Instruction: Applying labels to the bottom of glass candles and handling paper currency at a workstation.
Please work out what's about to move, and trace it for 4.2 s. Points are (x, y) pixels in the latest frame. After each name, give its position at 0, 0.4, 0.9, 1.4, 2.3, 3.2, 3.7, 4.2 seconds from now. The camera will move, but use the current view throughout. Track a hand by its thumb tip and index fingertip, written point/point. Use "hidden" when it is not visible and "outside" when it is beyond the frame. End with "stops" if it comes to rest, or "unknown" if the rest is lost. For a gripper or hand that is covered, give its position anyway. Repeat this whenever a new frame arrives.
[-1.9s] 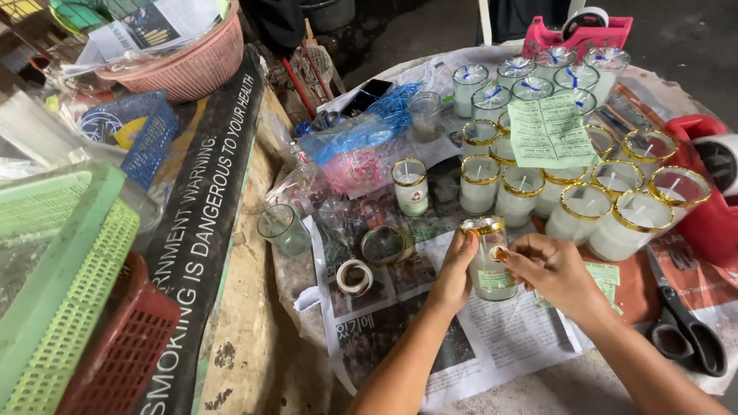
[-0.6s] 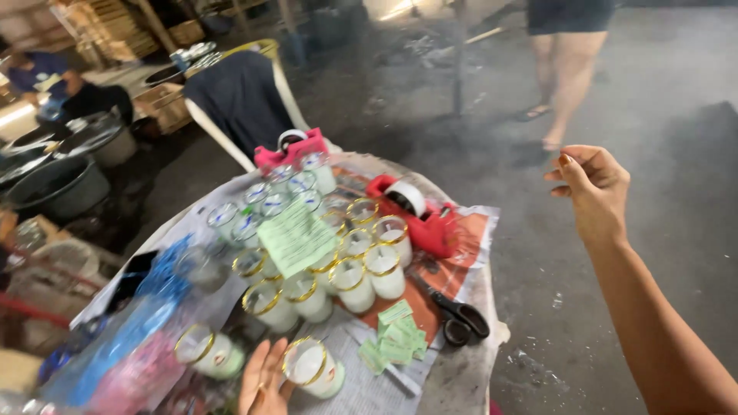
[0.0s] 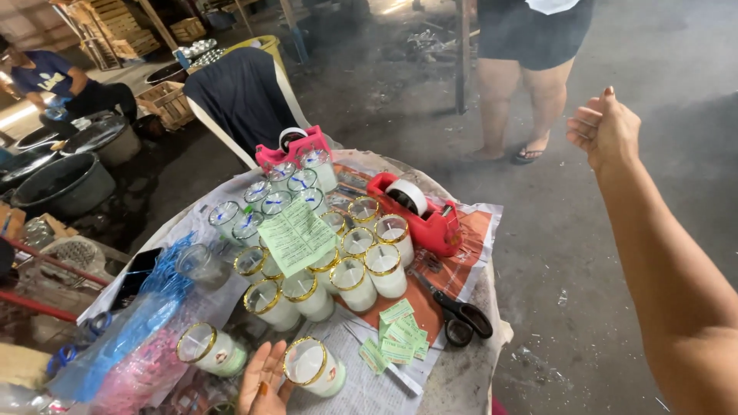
1000 banknote with white paper: (553, 6) (553, 6) (454, 117) (324, 288) outside outside outside (200, 275)
left hand: (265, 378)/(268, 346) (260, 380)/(262, 350) (262, 371)/(262, 348) (257, 377)/(252, 365) outside outside outside (166, 307)/(164, 311)
right hand: (608, 88)/(588, 103) (551, 59)/(546, 77) (496, 114)/(499, 108) (357, 253)/(353, 245) outside outside outside unknown

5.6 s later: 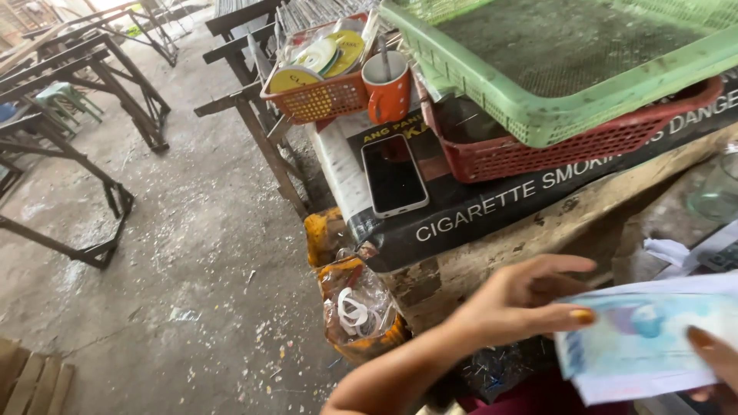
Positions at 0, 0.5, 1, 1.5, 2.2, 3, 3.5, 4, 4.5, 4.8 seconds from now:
1000 banknote with white paper: (652, 338) (419, 323) (373, 234) (340, 215) (367, 202) (378, 200) hidden hidden hidden hidden
black smartphone in light case: (393, 174) (393, 174) (393, 174) (393, 174) (394, 160) (411, 184) hidden hidden hidden hidden
left hand: (579, 317)/(590, 270) (396, 287)/(400, 284) (356, 225)/(349, 212) (331, 214)/(325, 191) (365, 198)/(355, 174) (453, 297)/(461, 284) outside outside outside outside
right hand: (635, 340)/(646, 317) (425, 287)/(437, 300) (360, 206)/(369, 195) (371, 225)/(390, 159) (394, 196)/(409, 155) outside/(546, 400) outside outside outside outside

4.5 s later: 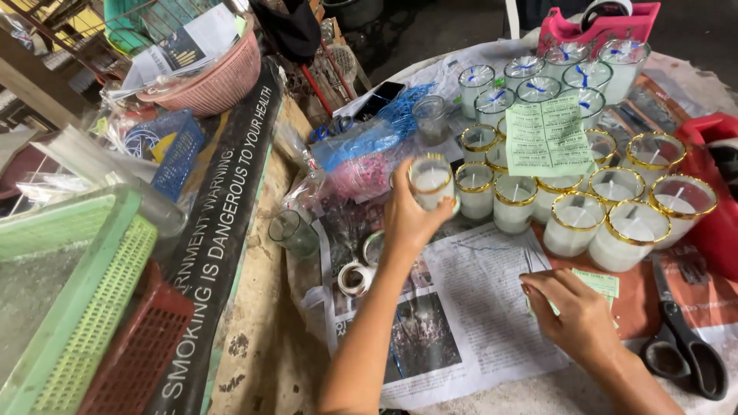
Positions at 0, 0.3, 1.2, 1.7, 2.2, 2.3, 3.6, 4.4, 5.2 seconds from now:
gold-rimmed glass candle: (431, 184) (434, 136) (441, 166) stops
gold-rimmed glass candle: (474, 190) (474, 190) (472, 188) (471, 256) (474, 257) (474, 257) (479, 238) (484, 244) (474, 240)
small green paper label: hidden hidden hidden hidden hidden (539, 287) (490, 253) (490, 258) (478, 255)
left hand: (449, 200)/(416, 164) (438, 155)/(420, 119) (465, 189)/(461, 192) (458, 262)/(451, 263) (460, 296)/(438, 248) (477, 294)/(446, 236) (480, 245)/(471, 225) (488, 254)/(467, 223) (479, 262)/(466, 235)
right hand: (530, 287)/(523, 280) (525, 287)/(519, 277) (583, 256)/(571, 252) (589, 280)/(582, 273) (540, 278)/(547, 279) (541, 271)/(540, 267) (503, 254)/(510, 256) (500, 259)/(507, 259) (608, 265)/(613, 258)

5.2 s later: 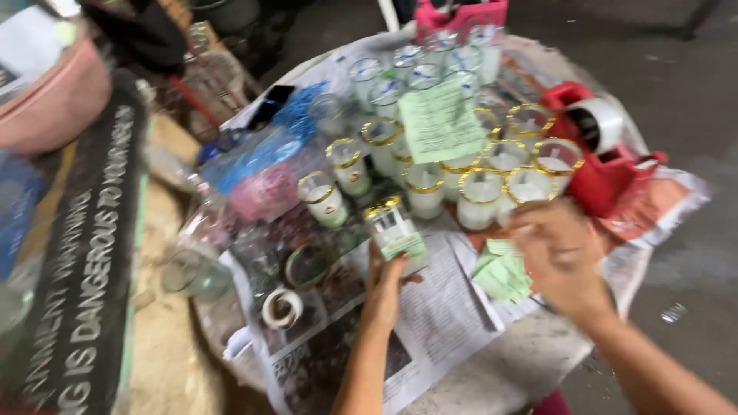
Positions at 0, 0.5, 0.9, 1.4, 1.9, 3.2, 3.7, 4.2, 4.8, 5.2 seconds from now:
gold-rimmed glass candle: (395, 234) (394, 236) (393, 236) (403, 233) (406, 237) (408, 240) (422, 238) (448, 249) (457, 254) (438, 243)
small green paper label: (402, 248) (403, 251) (403, 248) (410, 248) (407, 254) (413, 257) (422, 259) (441, 270) stops
left hand: (405, 255)/(387, 230) (404, 258)/(389, 229) (402, 256)/(383, 223) (405, 254)/(381, 219) (409, 258)/(387, 222) (404, 262)/(403, 232) (411, 260)/(415, 234) (425, 261)/(430, 226) (439, 280)/(441, 230) (446, 287)/(416, 223)
right hand: (515, 230)/(517, 223) (643, 159)/(635, 165) (670, 170)/(665, 168) (542, 238)/(530, 242) (427, 246)/(435, 252) (646, 147)/(641, 152) (666, 199)/(644, 196) (449, 258)/(440, 264) (452, 262)/(432, 249) (431, 234)/(415, 227)

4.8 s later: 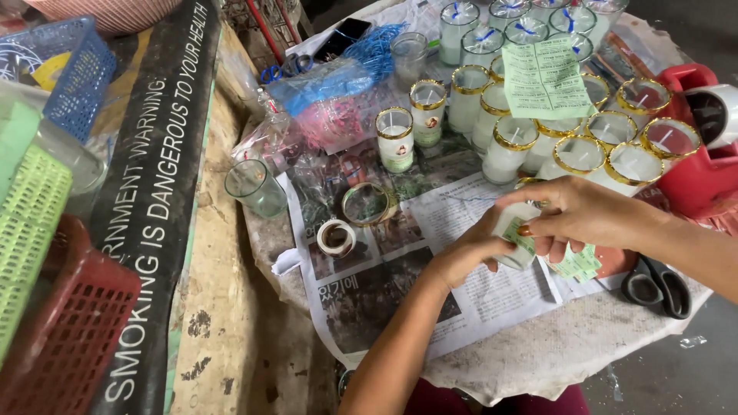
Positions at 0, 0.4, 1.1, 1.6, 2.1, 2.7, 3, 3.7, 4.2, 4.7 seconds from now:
gold-rimmed glass candle: (519, 227) (503, 213) (484, 203) stops
white roll of stickers: (336, 237) (336, 237) (336, 237) (334, 229) (331, 223) (333, 220) stops
left hand: (512, 243)/(516, 197) (521, 251)/(495, 183) (352, 261)/(352, 252) (339, 251)/(340, 247) (335, 244)/(342, 234) (341, 243)/(336, 229) (340, 241)/(335, 226) stops
right hand: (526, 230)/(504, 213) (512, 196)/(493, 187) (518, 221)/(539, 176) (373, 248)/(366, 243) (352, 245)/(352, 235) (356, 240)/(354, 235) stops

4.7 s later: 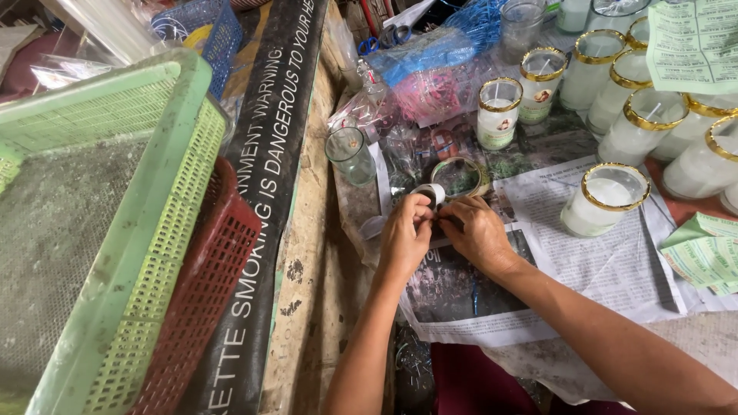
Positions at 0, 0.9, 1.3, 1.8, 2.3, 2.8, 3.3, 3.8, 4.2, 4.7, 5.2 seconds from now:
gold-rimmed glass candle: (604, 199) (604, 199) (604, 199) (604, 199) (578, 210) (583, 206) (595, 213) (563, 125) (553, 123) stops
gold-rimmed glass candle: (592, 67) (592, 67) (592, 67) (592, 67) (592, 67) (592, 67) (592, 67) (592, 67) (593, 74) (612, 27) (583, 207)
small green paper label: hidden hidden hidden hidden (582, 231) (584, 227) (589, 240) (565, 185) (548, 145) stops
small round picture sticker: hidden (481, 214) (566, 237) (732, 203) (619, 206) (599, 200) (603, 215) (574, 169) (553, 135) stops
left hand: (430, 223)/(429, 203) (464, 222)/(468, 214) (525, 244)/(523, 245) (612, 227)/(562, 162) (566, 184)/(572, 165) (567, 185)/(575, 167) (583, 196)/(597, 169) (540, 177)/(513, 155) (529, 185)/(501, 161) (527, 180)/(509, 155) (415, 234)/(423, 222)
right hand: (443, 221)/(441, 216) (493, 220)/(488, 221) (560, 244)/(552, 234) (729, 218)/(720, 211) (621, 211)/(617, 214) (604, 202)/(603, 204) (602, 213)/(607, 188) (535, 147)/(569, 103) (595, 70)/(602, 60) (644, 25)/(671, 37) (587, 225)/(595, 208)

